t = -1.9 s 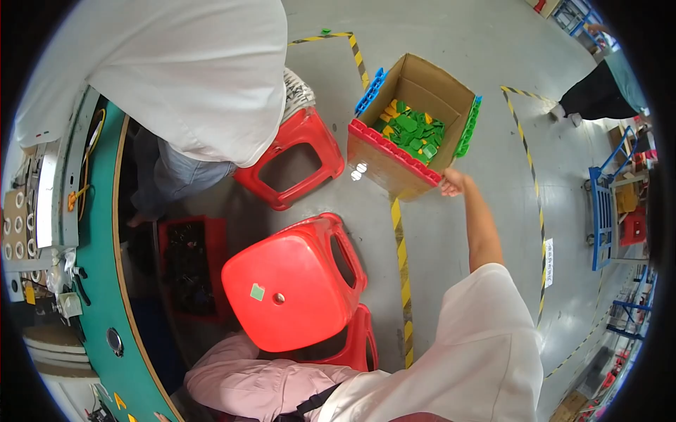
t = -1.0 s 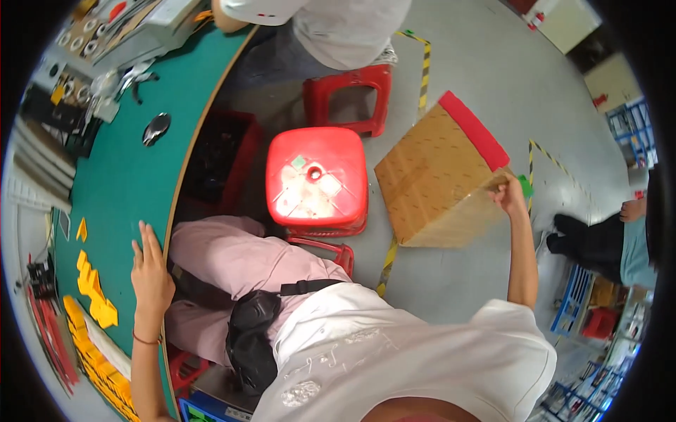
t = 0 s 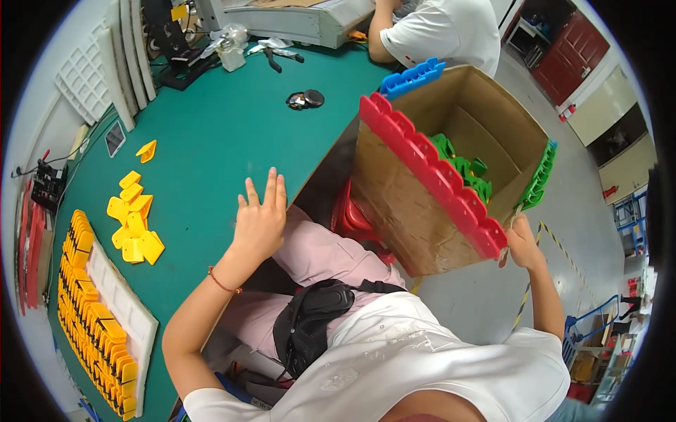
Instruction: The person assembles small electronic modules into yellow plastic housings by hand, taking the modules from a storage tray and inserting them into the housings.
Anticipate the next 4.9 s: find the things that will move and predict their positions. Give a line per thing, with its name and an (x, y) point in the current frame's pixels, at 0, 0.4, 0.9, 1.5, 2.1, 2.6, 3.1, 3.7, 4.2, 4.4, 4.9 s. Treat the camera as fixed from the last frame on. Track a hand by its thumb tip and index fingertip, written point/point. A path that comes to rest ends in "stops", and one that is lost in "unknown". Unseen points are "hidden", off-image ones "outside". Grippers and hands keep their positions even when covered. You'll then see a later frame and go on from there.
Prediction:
cardboard box with colored clips on its rim: (449, 169) (424, 167) (436, 173) (429, 154) stops
round black electronic module: (305, 100) (305, 100) (305, 100) (305, 100) (267, 108) (137, 225) (144, 232) (146, 249) (144, 247) (143, 247) (147, 236)
left hand: (267, 222)/(276, 177) (330, 188)/(293, 118) (367, 217)/(359, 171) (218, 239)/(189, 197) (202, 223)/(191, 207) (114, 220)/(136, 198) (120, 227)/(140, 215) (121, 248)/(144, 235) (123, 250)/(140, 234) (125, 250)/(140, 233) (138, 246)/(152, 230)
right hand: (502, 228)/(493, 240) (482, 241)/(477, 242) (518, 223)/(530, 228) (345, 90)/(333, 68) (282, 114)/(260, 100) (148, 232)/(108, 223) (154, 226)/(130, 217) (173, 233)/(138, 225) (172, 233)/(141, 224) (168, 233)/(138, 221) (164, 231)/(137, 223)

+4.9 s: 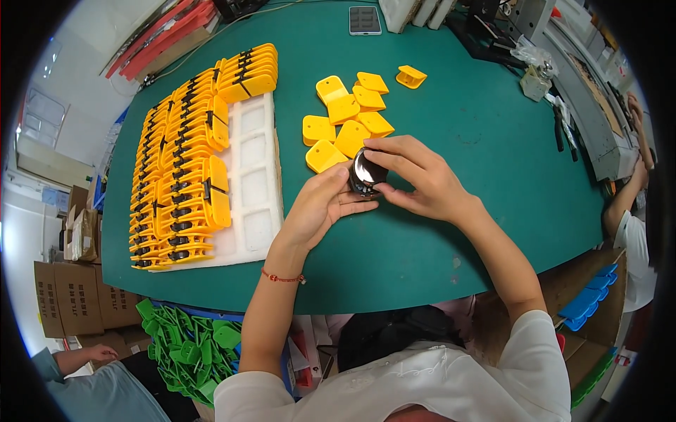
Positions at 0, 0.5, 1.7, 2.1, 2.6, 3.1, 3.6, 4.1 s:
left hand: (343, 168)/(367, 164) (338, 166)/(355, 148) (353, 178)/(359, 151) (356, 180)/(362, 150) stops
right hand: (386, 186)/(374, 156) (384, 190)/(366, 164) (384, 191)/(367, 167) (385, 190)/(367, 169) (388, 190)/(373, 172) stops

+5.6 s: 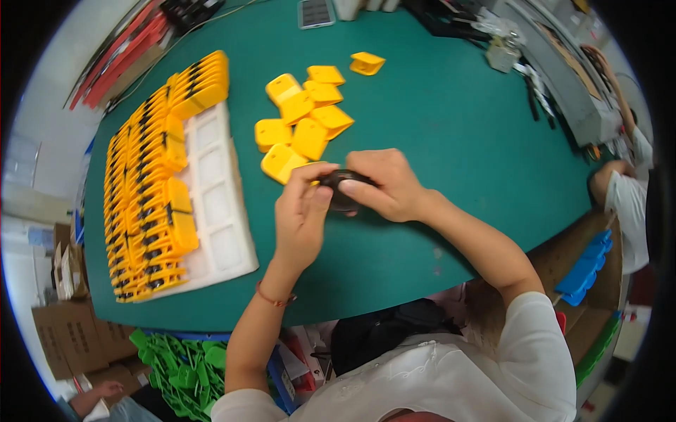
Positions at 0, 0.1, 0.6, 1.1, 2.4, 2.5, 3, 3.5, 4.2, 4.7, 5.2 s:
round black electronic module: (344, 189) (344, 184) (290, 169) (286, 166) (330, 178) (335, 179) (298, 165) hidden hidden hidden hidden
yellow plastic clip housing: (333, 120) (333, 120) (326, 118) (354, 126) (329, 203) (333, 205) (313, 186) hidden hidden hidden hidden
yellow plastic clip housing: (318, 185) (318, 185) (318, 185) (318, 185) (354, 130) (347, 142) (309, 142) hidden hidden hidden hidden
clear plastic tray: hidden hidden hidden hidden hidden hidden hidden outside outside outside (44, 307)
left hand: (335, 189)/(333, 166) (340, 192)/(332, 160) (291, 172)/(293, 153) (273, 164)/(275, 145) (336, 184)/(319, 159) (341, 185)/(324, 161) (315, 165)/(296, 148) (195, 104)/(194, 97) (219, 137)/(195, 101) (135, 412)/(88, 407) (94, 340)/(81, 335)
right hand: (343, 189)/(361, 183) (340, 186)/(357, 181) (338, 158)/(331, 140) (352, 136)/(365, 113) (363, 118)/(357, 105) (360, 125)/(353, 114) (373, 111)/(344, 102) (355, 110)/(337, 104) (364, 89)/(348, 84) (343, 99)/(335, 91) (351, 97)/(345, 100)

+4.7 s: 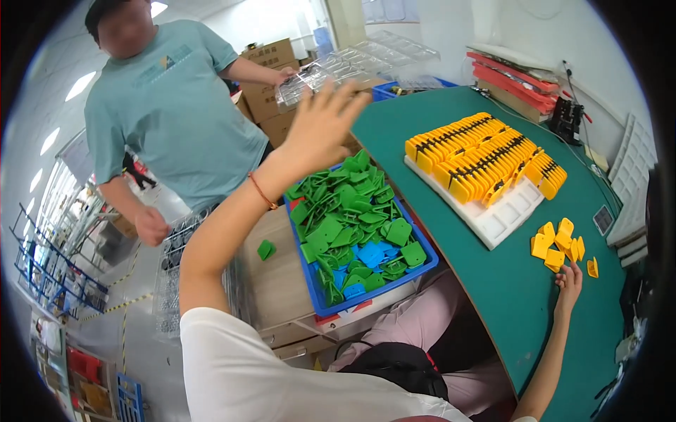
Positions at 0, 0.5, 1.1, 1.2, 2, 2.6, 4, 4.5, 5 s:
clear plastic tray: (357, 65) (394, 69) (406, 109) (418, 114) (415, 70) hidden hidden hidden hidden
left hand: (345, 147)/(368, 97) (353, 115)/(355, 101) (372, 140)/(374, 136) (376, 142)/(379, 137) (393, 127)/(400, 112) outside outside stops
right hand: (570, 267)/(570, 260) (574, 269)/(570, 268) (564, 279)/(556, 245) (558, 299)/(548, 256) unknown

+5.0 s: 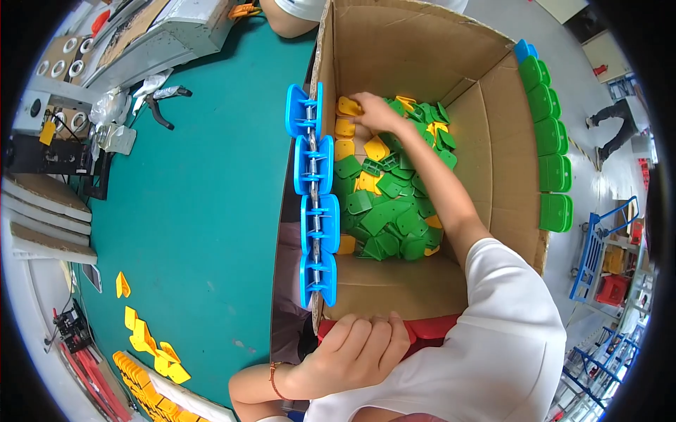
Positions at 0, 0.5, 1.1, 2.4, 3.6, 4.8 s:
cardboard box with colored clips on its rim: (423, 177) (417, 174) (415, 176) (376, 262) stops
white paper sheet: hidden hidden hidden (345, 400) outside outside
bunch of yellow plastic clips: (348, 116) (338, 131) (339, 148) (493, 197) hidden hidden
left hand: (374, 324)/(382, 322) (374, 326)/(380, 320) (372, 326)/(382, 319) (372, 374)/(373, 366) outside (312, 367)/(309, 365)
right hand: (343, 133)/(346, 105) (335, 157)/(334, 107) (341, 167)/(339, 134) (450, 156)/(485, 187) unknown

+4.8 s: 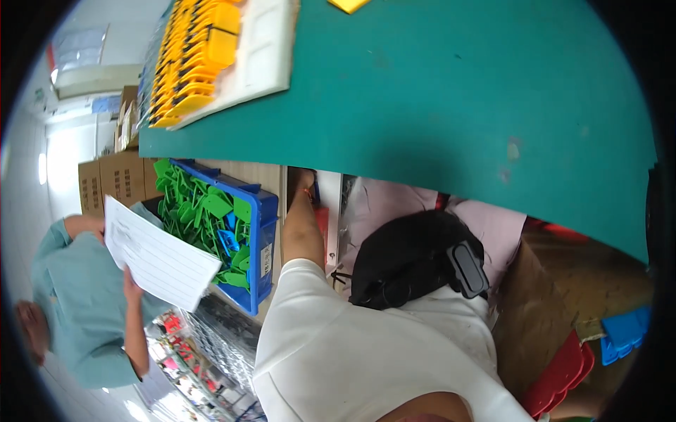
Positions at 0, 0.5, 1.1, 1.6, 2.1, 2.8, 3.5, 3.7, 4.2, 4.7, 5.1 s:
cardboard box with colored clips on its rim: (565, 338) (565, 338) (565, 338) (565, 338) (565, 338) (582, 357) (584, 352) (584, 351) (583, 352) (580, 351) (579, 348)
handful of yellow plastic clips: (582, 303) (582, 303) (582, 303) (582, 303) (582, 303) (582, 303) (572, 272) (570, 268) (581, 286) (571, 288) (576, 303)
left hand: (305, 168)/(306, 164) (317, 180)/(310, 170) (151, 161)/(138, 152) (171, 199)/(164, 170) (478, 372)/(535, 381) (543, 375)/(552, 377) (541, 372)/(550, 379) (543, 367)/(553, 374) (541, 372)/(548, 380) (535, 364)/(545, 380) (533, 361)/(543, 377)

